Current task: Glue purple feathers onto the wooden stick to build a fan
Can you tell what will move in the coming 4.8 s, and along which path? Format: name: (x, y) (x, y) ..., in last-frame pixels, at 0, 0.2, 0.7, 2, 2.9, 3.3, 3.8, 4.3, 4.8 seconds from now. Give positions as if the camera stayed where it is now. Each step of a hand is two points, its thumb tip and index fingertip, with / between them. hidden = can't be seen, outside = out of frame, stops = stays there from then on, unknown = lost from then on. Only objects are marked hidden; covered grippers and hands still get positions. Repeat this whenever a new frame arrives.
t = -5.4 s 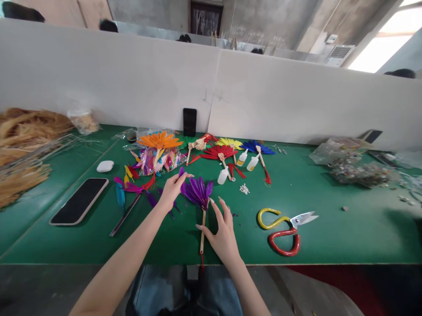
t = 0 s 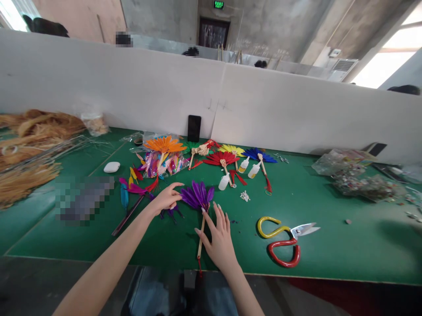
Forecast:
left hand: (182, 197)/(184, 186) (182, 198)/(184, 187) (184, 196)/(185, 187) (180, 200)/(183, 190) (188, 192)/(181, 197) stops

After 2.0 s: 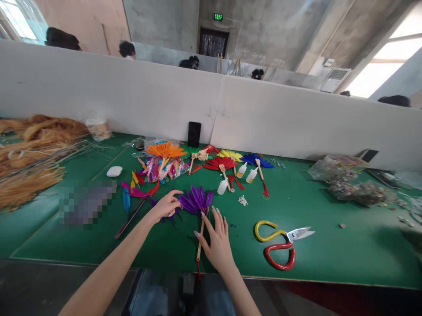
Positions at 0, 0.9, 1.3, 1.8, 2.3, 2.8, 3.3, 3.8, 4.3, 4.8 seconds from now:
left hand: (181, 203)/(183, 194) (188, 196)/(181, 201) (188, 195)/(180, 202) (189, 195)/(180, 202) (189, 193)/(178, 203) (189, 196)/(179, 201) (189, 199)/(180, 204) stops

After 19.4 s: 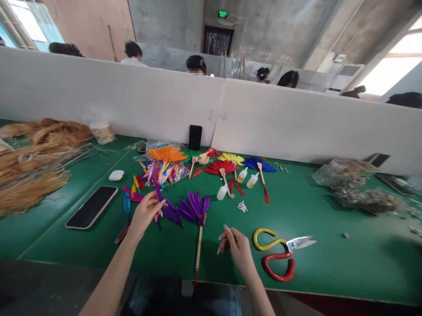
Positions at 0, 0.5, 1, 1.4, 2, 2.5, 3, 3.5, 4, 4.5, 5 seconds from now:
purple feather: (160, 196) (187, 197) (200, 194) stops
left hand: (166, 201)/(162, 194) (193, 205)/(190, 204) (204, 199)/(200, 196) (207, 200)/(203, 196) (207, 201)/(203, 196) (207, 200)/(203, 196) (206, 195)/(202, 201) stops
right hand: (224, 229)/(221, 238) (232, 224)/(227, 237) (235, 225)/(230, 234) (234, 223)/(227, 234) (198, 242)/(211, 214) (195, 240)/(207, 214) stops

